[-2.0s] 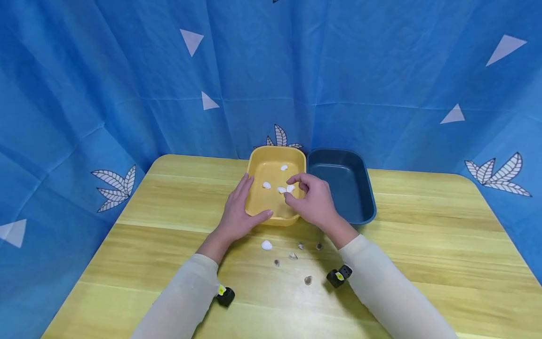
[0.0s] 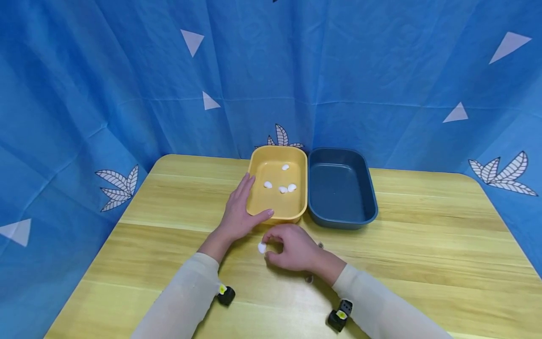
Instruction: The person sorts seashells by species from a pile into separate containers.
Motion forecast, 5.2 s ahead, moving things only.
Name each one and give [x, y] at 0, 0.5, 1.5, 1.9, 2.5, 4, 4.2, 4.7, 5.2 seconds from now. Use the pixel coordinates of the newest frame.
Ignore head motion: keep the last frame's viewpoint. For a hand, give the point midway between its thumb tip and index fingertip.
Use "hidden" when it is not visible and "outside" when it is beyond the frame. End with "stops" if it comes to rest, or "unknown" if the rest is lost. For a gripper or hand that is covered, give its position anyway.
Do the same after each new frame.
white clam shell: [263, 248] [262, 253] [262, 255] [264, 254] [273, 235] [277, 171] [276, 171] [274, 172] [272, 172]
right hand: [267, 248] [265, 252] [265, 255] [266, 255] [275, 235] [279, 173] stops

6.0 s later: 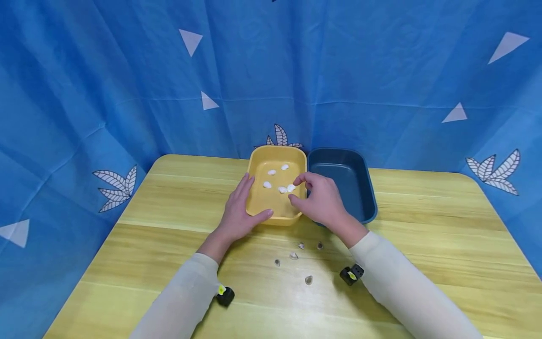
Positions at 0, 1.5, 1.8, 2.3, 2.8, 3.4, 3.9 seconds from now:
small pale conch shell: [302, 245] [302, 245] [302, 245] [301, 245] [302, 247] [300, 247] [309, 228]
right hand: [293, 191] [305, 244] [304, 246] [303, 245] [304, 247] [303, 246] [310, 227]

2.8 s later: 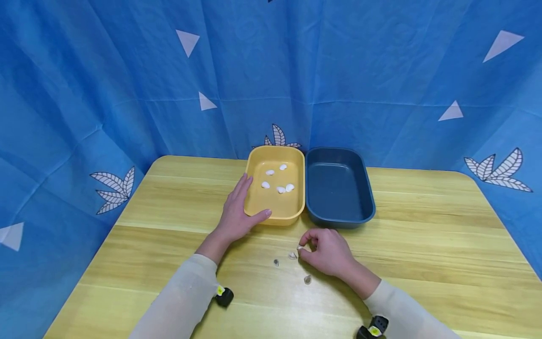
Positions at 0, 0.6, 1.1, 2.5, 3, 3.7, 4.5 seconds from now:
small pale conch shell: [300, 248] [298, 248] [306, 228] [322, 177] [322, 177] [311, 192] [311, 192]
right hand: [302, 247] [301, 246] [307, 227] [324, 177] [324, 177] [328, 184] [327, 217]

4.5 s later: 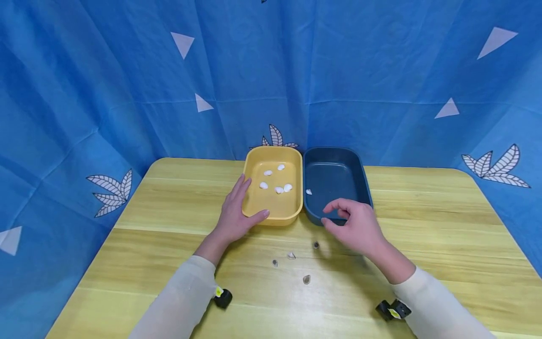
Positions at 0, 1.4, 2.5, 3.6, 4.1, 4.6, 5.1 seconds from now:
small brown conch shell: [316, 245] [316, 245] [313, 246] [314, 247] [325, 205] [327, 174] [321, 174]
right hand: [325, 217] [319, 245] [315, 247] [315, 247] [326, 208] [328, 175] [323, 174]

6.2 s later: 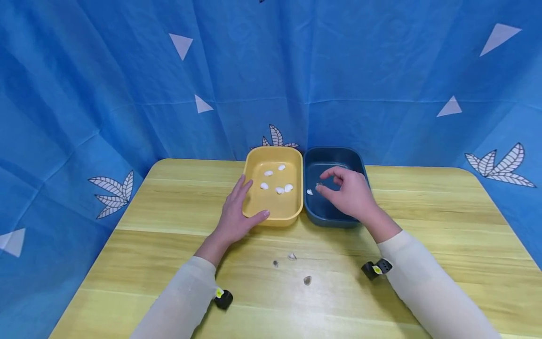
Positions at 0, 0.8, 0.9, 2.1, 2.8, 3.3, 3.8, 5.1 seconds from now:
brown and white conch shell: [307, 280] [307, 280] [307, 280] [307, 280] [307, 279] [312, 274] [327, 237] [327, 182]
right hand: [320, 183] [307, 241] [308, 249] [308, 281] [310, 278] [314, 272] [328, 236] [328, 182]

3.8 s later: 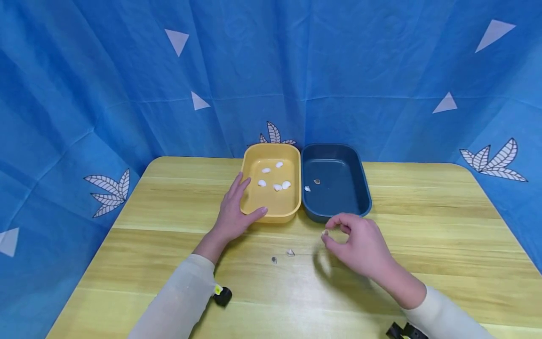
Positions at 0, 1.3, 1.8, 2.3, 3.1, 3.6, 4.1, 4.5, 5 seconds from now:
brown and white conch shell: [325, 234] [325, 179] [319, 198] stops
right hand: [326, 232] [326, 179] [326, 180] [322, 181] [306, 213] [298, 235] [296, 241] [295, 246] [289, 248]

